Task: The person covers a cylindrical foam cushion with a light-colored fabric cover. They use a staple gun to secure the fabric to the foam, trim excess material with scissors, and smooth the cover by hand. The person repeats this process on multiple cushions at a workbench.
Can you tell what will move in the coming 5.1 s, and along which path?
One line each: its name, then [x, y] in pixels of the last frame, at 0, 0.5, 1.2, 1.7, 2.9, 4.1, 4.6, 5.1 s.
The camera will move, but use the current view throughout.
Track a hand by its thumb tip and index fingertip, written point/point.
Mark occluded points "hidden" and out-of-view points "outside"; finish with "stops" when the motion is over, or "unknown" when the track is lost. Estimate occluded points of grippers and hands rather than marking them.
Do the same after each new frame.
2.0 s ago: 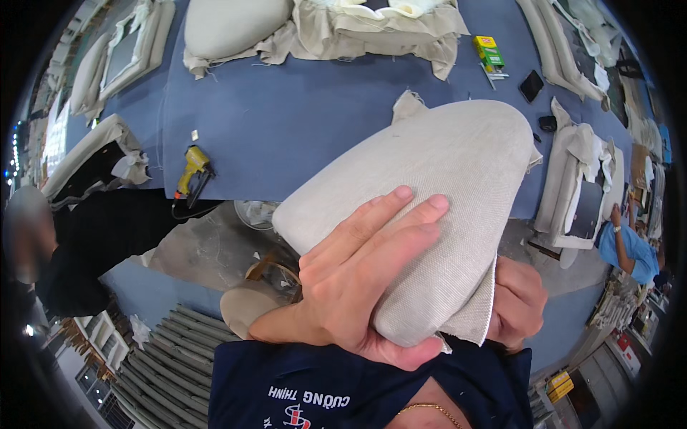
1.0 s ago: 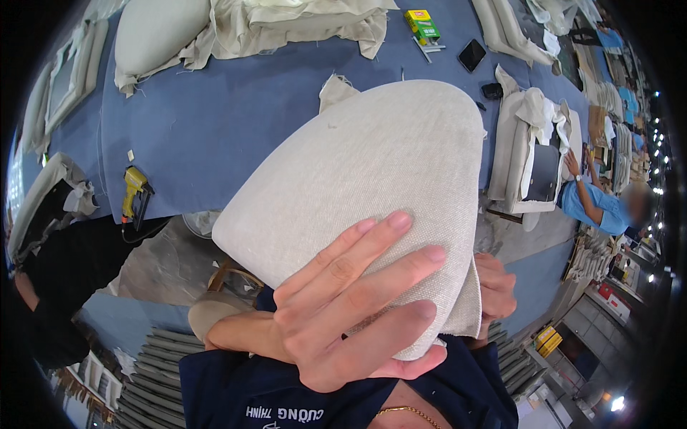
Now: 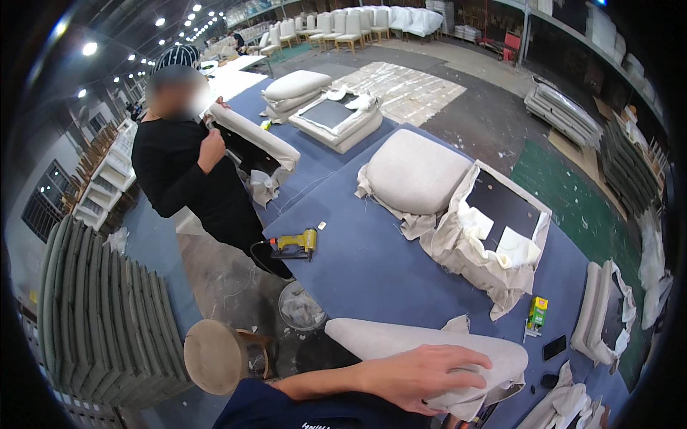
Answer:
beige fabric-covered cushion: [429, 352] [431, 344] [475, 309] [469, 310] [475, 274] [478, 282] [476, 273] [495, 280]
left hand: [441, 411]/[479, 381] [409, 369]/[415, 327] outside outside [419, 315]/[448, 270] [420, 309]/[449, 284] [417, 287]/[422, 249] [421, 288]/[437, 256]
right hand: [470, 391]/[467, 391] [493, 350]/[487, 347] [532, 282]/[526, 279] [538, 279]/[531, 276] [476, 292]/[476, 284] [443, 316]/[430, 327] [405, 298]/[402, 299] [477, 394]/[495, 391]

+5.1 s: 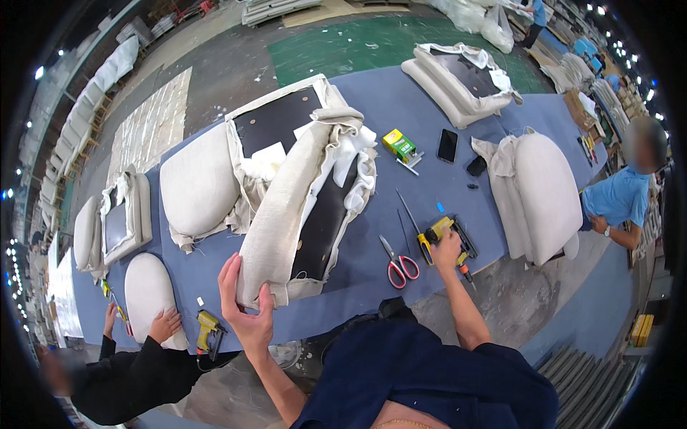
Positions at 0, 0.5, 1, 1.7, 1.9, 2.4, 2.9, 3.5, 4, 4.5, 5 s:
beige fabric-covered cushion: [306, 204] [277, 230] [292, 237] [347, 214] [360, 215] [336, 212] [341, 231] [289, 194] [304, 193] [295, 213] [283, 217]
yellow pneumatic staple gun: [449, 240] [455, 229] [381, 277] [338, 334] [364, 326] [435, 279] [406, 257] [328, 222] [337, 233] [339, 251] [324, 264]
left hand: [265, 288]/[239, 259] [271, 290]/[242, 262] [287, 292]/[260, 264] [310, 320]/[262, 278] [318, 311]/[270, 278] [291, 281]/[284, 251] [325, 205]/[326, 194] [268, 223]/[254, 188] [280, 234]/[282, 182] [280, 233]/[270, 189] [256, 237]/[248, 222]
right hand: [436, 245]/[445, 227] [452, 239]/[455, 222] [369, 293]/[375, 277] [340, 353]/[333, 316] [353, 336]/[348, 314] [421, 289]/[428, 276] [387, 276]/[388, 259] [318, 244]/[316, 230] [324, 251]/[321, 241] [327, 266]/[328, 257] [314, 271]/[314, 263]

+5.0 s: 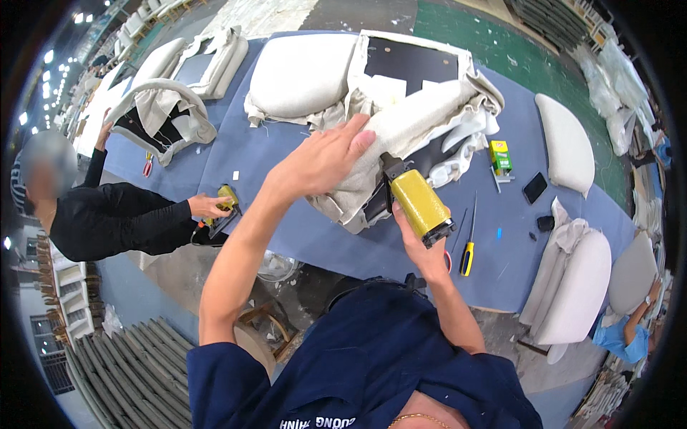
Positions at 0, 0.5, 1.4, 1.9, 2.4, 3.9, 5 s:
beige fabric-covered cushion: [403, 137] [425, 133] [425, 141] [434, 157] [421, 161] [424, 163] [432, 163]
yellow pneumatic staple gun: [416, 203] [415, 204] [413, 219] [407, 233] [419, 233] [397, 256] [373, 272]
left hand: [371, 135]/[360, 121] [368, 165]/[387, 118] [363, 176]/[361, 134] [357, 197]/[388, 147] [362, 176]/[366, 147] [348, 189]/[367, 165] [347, 200]/[367, 177]
right hand: [395, 204]/[398, 198] [390, 213]/[394, 200] [390, 226]/[396, 216] [381, 248]/[390, 232] [391, 239]/[398, 233] [367, 269]/[376, 249] [363, 293]/[369, 261]

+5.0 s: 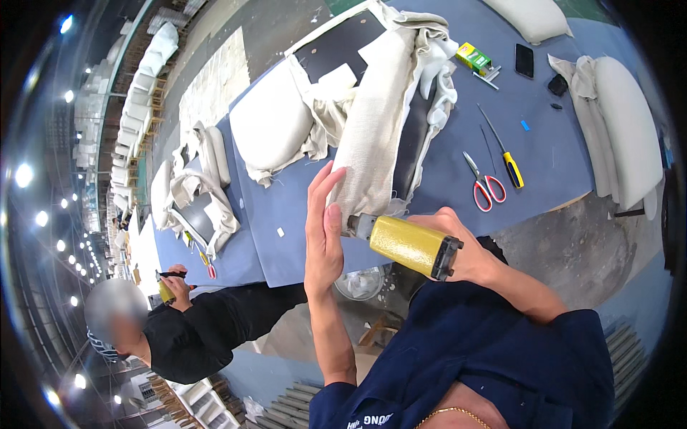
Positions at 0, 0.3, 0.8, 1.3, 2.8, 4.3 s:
beige fabric-covered cushion: [389, 118] [396, 118] [406, 121] [422, 139] [411, 101] [331, 170]
yellow pneumatic staple gun: [408, 245] [415, 242] [430, 244] [503, 212] hidden [531, 192]
red-and-white handled scissors: [484, 184] [484, 184] [484, 184] [484, 184] [484, 184] [405, 215]
left hand: [339, 200]/[347, 170] [340, 196]/[348, 168] [354, 201]/[360, 169] [423, 241]/[410, 194] [418, 119]/[378, 85] [282, 194]/[275, 199]
right hand: [410, 268]/[399, 237] [407, 255]/[404, 235] [413, 261]/[410, 242] [486, 227]/[490, 210] [496, 170]/[505, 160] [431, 240]/[437, 229]

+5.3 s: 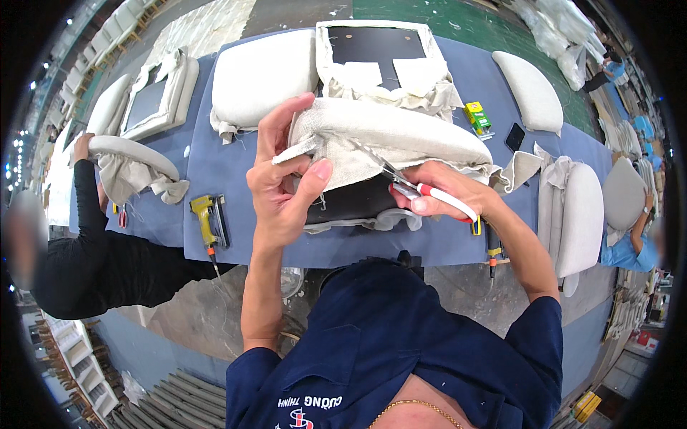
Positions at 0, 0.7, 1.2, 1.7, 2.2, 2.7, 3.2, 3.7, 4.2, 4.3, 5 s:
beige fabric-covered cushion: [386, 150] [378, 151] [379, 153] [370, 157] [363, 178] [346, 180] [413, 177] [432, 171] [428, 175] [426, 172] [420, 165]
red-and-white handled scissors: [413, 189] [407, 190] [397, 198] [411, 202] [475, 127] [441, 115] [476, 167] [408, 240] [387, 246] [380, 250] [407, 258]
left hand: [329, 165]/[318, 174] [332, 177]/[322, 180] [331, 187]/[322, 186] [336, 197]/[320, 198] [323, 200]/[329, 213] [258, 256]/[232, 247] [363, 183]/[359, 173] [342, 171]/[334, 166] [345, 180]/[335, 176] [347, 180]/[337, 177] [347, 184]/[306, 133]
right hand: [411, 207]/[419, 201] [401, 215]/[431, 203] [388, 226]/[421, 209] [393, 226]/[423, 213] [449, 123]/[458, 93] [413, 124]/[429, 86] [447, 180]/[478, 147] [411, 258]/[411, 268] [390, 267]/[388, 277] [383, 268]/[377, 277] [408, 260]/[413, 254]

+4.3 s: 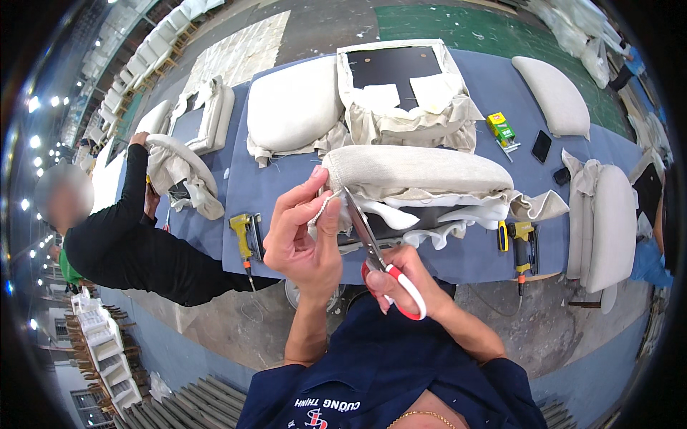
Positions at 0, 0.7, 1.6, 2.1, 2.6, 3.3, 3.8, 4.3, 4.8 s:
beige fabric-covered cushion: [410, 189] [425, 182] [399, 190] [420, 186] [480, 197] [535, 214] [532, 215] [521, 218] [510, 212]
red-and-white handled scissors: [381, 264] [415, 273] [455, 252] [466, 246] stops
left hand: [336, 200]/[328, 197] [351, 203]/[310, 160] [382, 209]/[366, 159] [401, 197]/[384, 146] [477, 240]/[488, 163] [532, 242]/[544, 226] [519, 256]/[532, 236] [504, 267]/[517, 251] [500, 262]/[502, 247]
right hand: [371, 278]/[376, 289] [411, 274]/[420, 269] [453, 198]/[463, 168] [360, 294]/[358, 285] [492, 222]/[509, 203] [532, 250]/[535, 237] [521, 266]/[527, 253] [512, 268]/[528, 259] [500, 266]/[513, 252]

